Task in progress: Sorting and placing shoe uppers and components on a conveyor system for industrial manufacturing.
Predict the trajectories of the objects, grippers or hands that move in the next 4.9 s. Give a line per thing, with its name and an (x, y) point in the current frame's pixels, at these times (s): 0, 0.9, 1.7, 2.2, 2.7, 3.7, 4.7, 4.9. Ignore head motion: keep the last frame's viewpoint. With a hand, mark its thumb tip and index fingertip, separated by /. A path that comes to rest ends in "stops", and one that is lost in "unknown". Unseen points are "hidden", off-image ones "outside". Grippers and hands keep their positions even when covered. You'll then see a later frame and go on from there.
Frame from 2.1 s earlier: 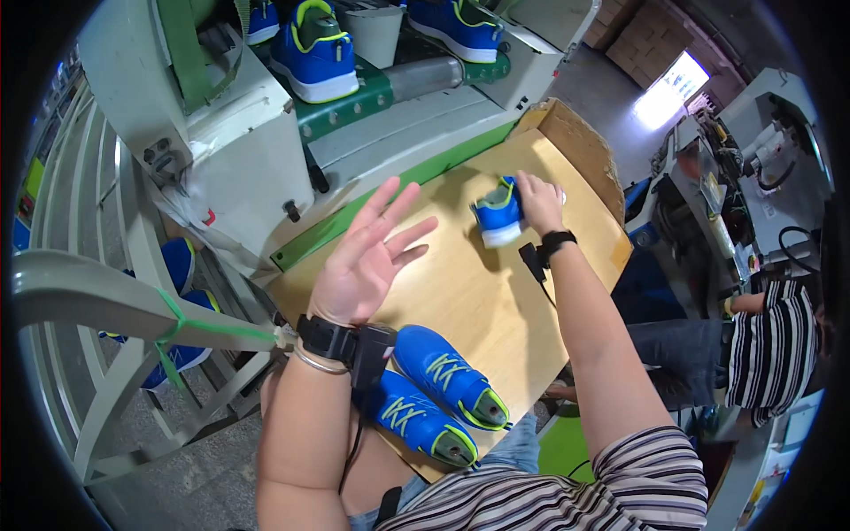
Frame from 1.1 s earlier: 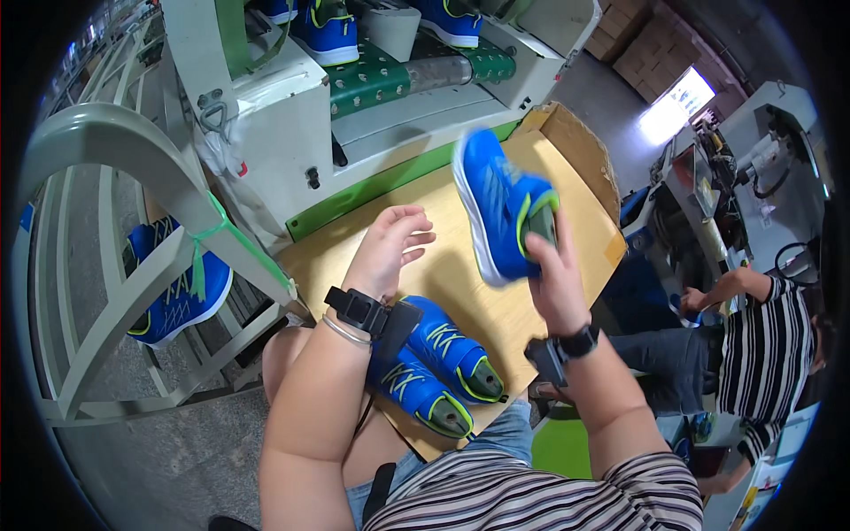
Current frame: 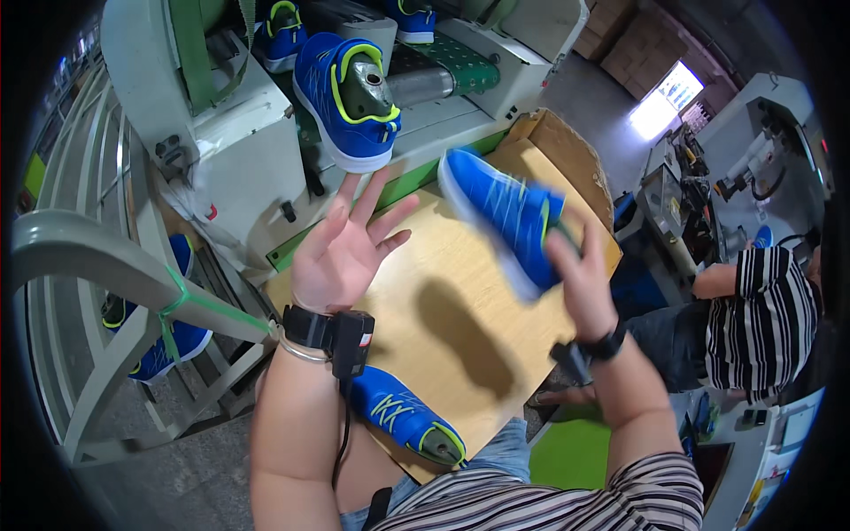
blue sneaker with lime trim: (345, 100) (306, 14) stops
blue sneaker with lime trim: (509, 219) (453, 30) stops
blue sneaker with lime trim: hidden (473, 269) (409, 352) (438, 383) stops
blue sneaker with lime trim: hidden hidden hidden (562, 204) (562, 204) (510, 357) (514, 364) (516, 363)
left hand: (335, 208)/(368, 161) (313, 202)/(345, 161) (331, 220)/(359, 178) (357, 227)/(374, 198) (377, 226)/(390, 206) (383, 239)/(392, 218) (364, 242)/(378, 217) (367, 239)/(380, 216)
right hand: (549, 238)/(558, 209) (467, 251)/(462, 255) (438, 395)/(437, 343) (455, 405)/(462, 372) (473, 215)/(493, 182) (496, 376)/(477, 338) (471, 371)/(489, 333) (472, 371)/(490, 333)

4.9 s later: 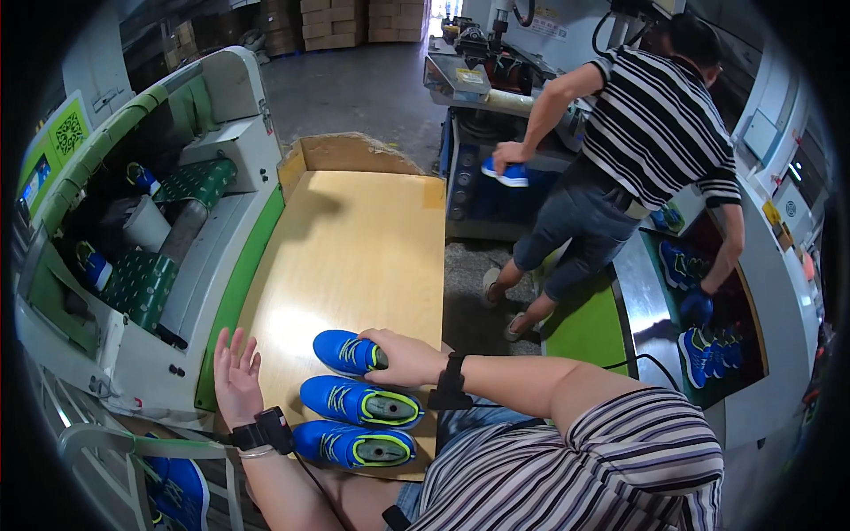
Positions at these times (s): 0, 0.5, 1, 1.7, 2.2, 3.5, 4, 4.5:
blue sneaker with lime trim: (351, 352) (344, 356) (352, 358) (351, 355) (351, 355) (311, 315) (162, 199) (105, 245)
blue sneaker with lime trim: (506, 171) (506, 171) (506, 171) (298, 220) (309, 238) (140, 301) (132, 296) (92, 286)
blue sneaker with lime trim: hidden hidden hidden hidden hidden (241, 295) (241, 295) (259, 313)
left hand: (221, 351)/(224, 329) (225, 352)/(227, 330) (227, 352)/(230, 331) (232, 352)/(237, 329) (246, 341)/(250, 324) (168, 367)/(174, 328) (169, 362)/(167, 321) (176, 359)/(177, 323)
right hand: (369, 375)/(363, 337) (372, 377)/(363, 338) (365, 365)/(368, 342) (310, 266)/(315, 231) (311, 242)/(316, 235) (368, 289)/(364, 282) (191, 173)/(192, 140) (270, 313)/(281, 308)

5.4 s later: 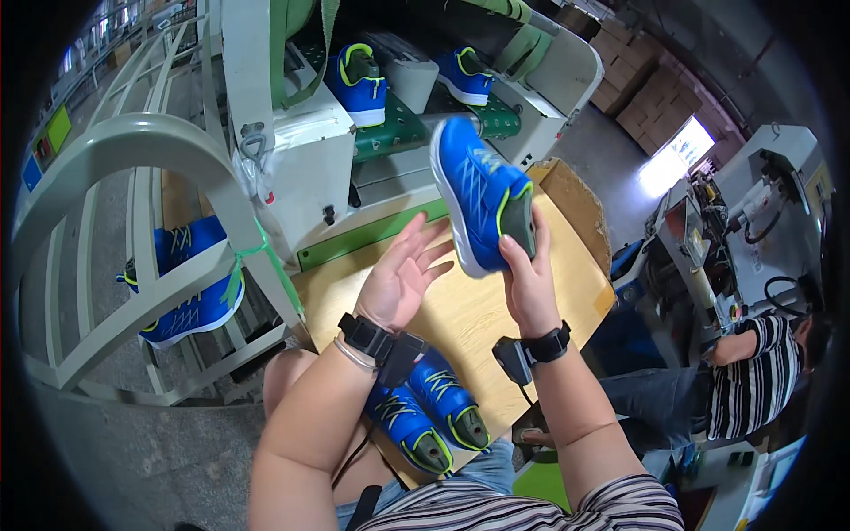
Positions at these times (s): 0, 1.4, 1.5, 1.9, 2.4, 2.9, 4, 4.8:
blue sneaker with lime trim: (448, 398) (505, 106) (495, 100) stops
blue sneaker with lime trim: (483, 195) (389, 127) (379, 125) (339, 53) stops
blue sneaker with lime trim: hidden (454, 267) (454, 267) (450, 312) (462, 344) (470, 390) (480, 83) (480, 83)
blue sneaker with lime trim: hidden hidden hidden hidden hidden hidden (522, 253) (514, 294)
left hand: (410, 233)/(427, 212) (345, 199)/(387, 180) (337, 197)/(379, 175) (353, 190)/(385, 172) (458, 315)/(445, 297) (436, 297)/(427, 286) (434, 302)/(428, 291) (437, 282)/(424, 263)
right hand: (504, 238)/(523, 203) (510, 110)/(534, 84) (510, 108)/(544, 86) (446, 308)/(449, 317) (440, 389)/(473, 334) (458, 418)/(466, 374) (465, 390)/(463, 361) (529, 274)/(543, 275)

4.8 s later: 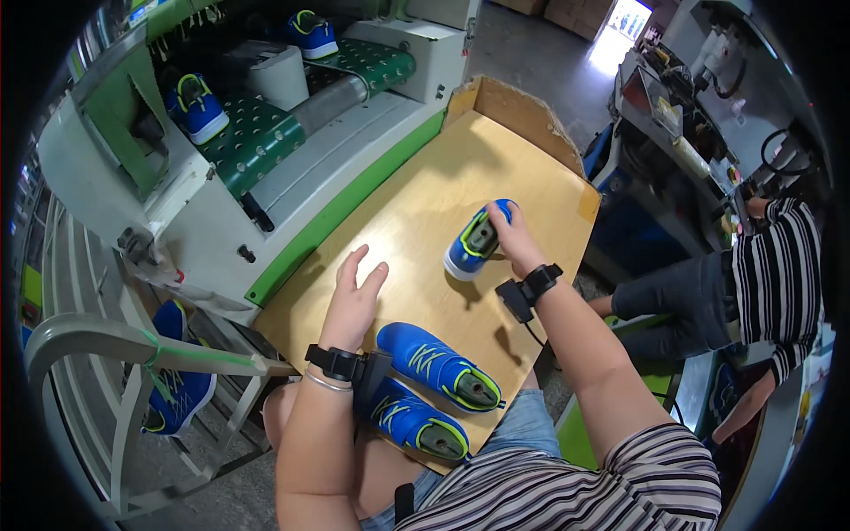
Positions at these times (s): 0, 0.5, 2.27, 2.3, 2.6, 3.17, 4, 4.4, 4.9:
blue sneaker with lime trim: (413, 421) (413, 421) (413, 421) (413, 421) (413, 421) (413, 421) (407, 410) (442, 352) (445, 356)
blue sneaker with lime trim: (478, 239) (401, 222) (224, 117) stops
blue sneaker with lime trim: hidden hidden (382, 175) (382, 175) (382, 175) (390, 300) (493, 410) (526, 349) (534, 322)
left hand: (381, 267)/(367, 250) (368, 252)/(414, 243) (265, 230)/(287, 187) (271, 229)/(292, 189) (358, 242)/(359, 230) (405, 272)/(375, 234) (420, 427)/(401, 402) (452, 368)/(437, 343) (407, 275)/(346, 235)
right hand: (488, 211)/(507, 204) (439, 260)/(478, 176) (419, 340)/(401, 315) (424, 342)/(407, 316) (412, 233)/(411, 189) (449, 325)/(428, 272) (477, 389)/(477, 338) (497, 350)/(508, 308) (496, 356)/(511, 315)

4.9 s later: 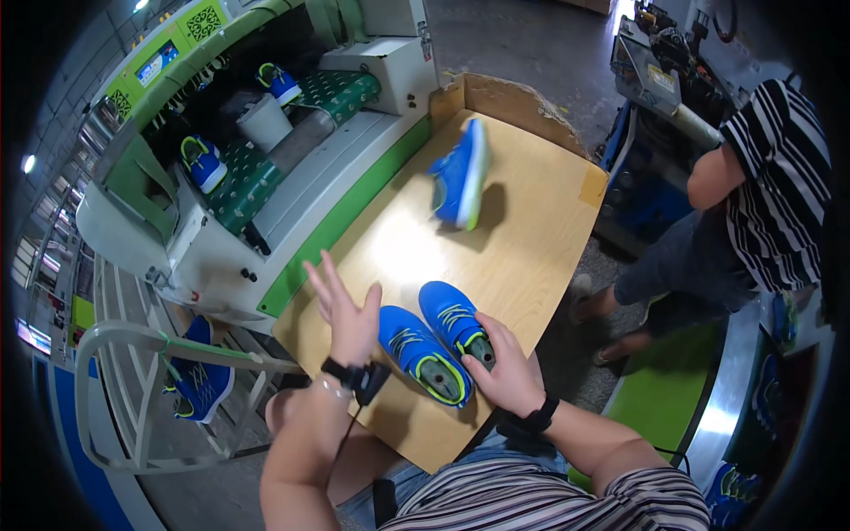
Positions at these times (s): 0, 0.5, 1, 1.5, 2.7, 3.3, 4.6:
blue sneaker with lime trim: (458, 327) (460, 312) (462, 322) (298, 77) (263, 90) stops
blue sneaker with lime trim: (460, 175) (431, 198) (350, 169) (218, 177) (191, 164) stops
left hand: (378, 285)/(322, 256) (439, 218)/(399, 206) (359, 190)/(341, 170) (226, 160)/(184, 164) (453, 376)/(422, 338) (453, 377)/(421, 339) (457, 197)/(432, 169)
right hand: (468, 358)/(482, 316) (466, 364)/(478, 319) (480, 373)/(493, 326) (333, 92)/(338, 51) (454, 402)/(452, 343) (453, 407)/(450, 345) (422, 400)/(426, 342)

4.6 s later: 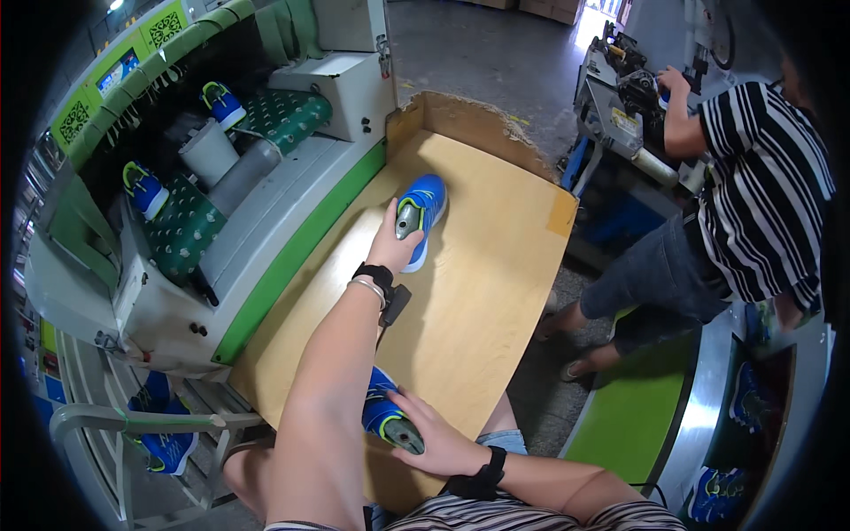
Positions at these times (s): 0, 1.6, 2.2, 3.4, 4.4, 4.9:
blue sneaker with lime trim: (390, 414) (205, 136) (205, 136) (205, 136) hidden hidden
blue sneaker with lime trim: (417, 219) (124, 237) stops
blue sneaker with lime trim: hidden (444, 156) (444, 156) (359, 341) (387, 434) (384, 435)
left hand: (425, 233)/(397, 200) (393, 414)/(350, 372) (401, 420)/(356, 375) (404, 419)/(358, 374) (371, 379)/(373, 378) (367, 394)/(372, 387)
right hand: (395, 450)/(395, 392) (419, 449)/(403, 406) (420, 343)/(424, 309) (381, 338)/(368, 309) (418, 432)/(402, 410) (420, 434)/(404, 411)

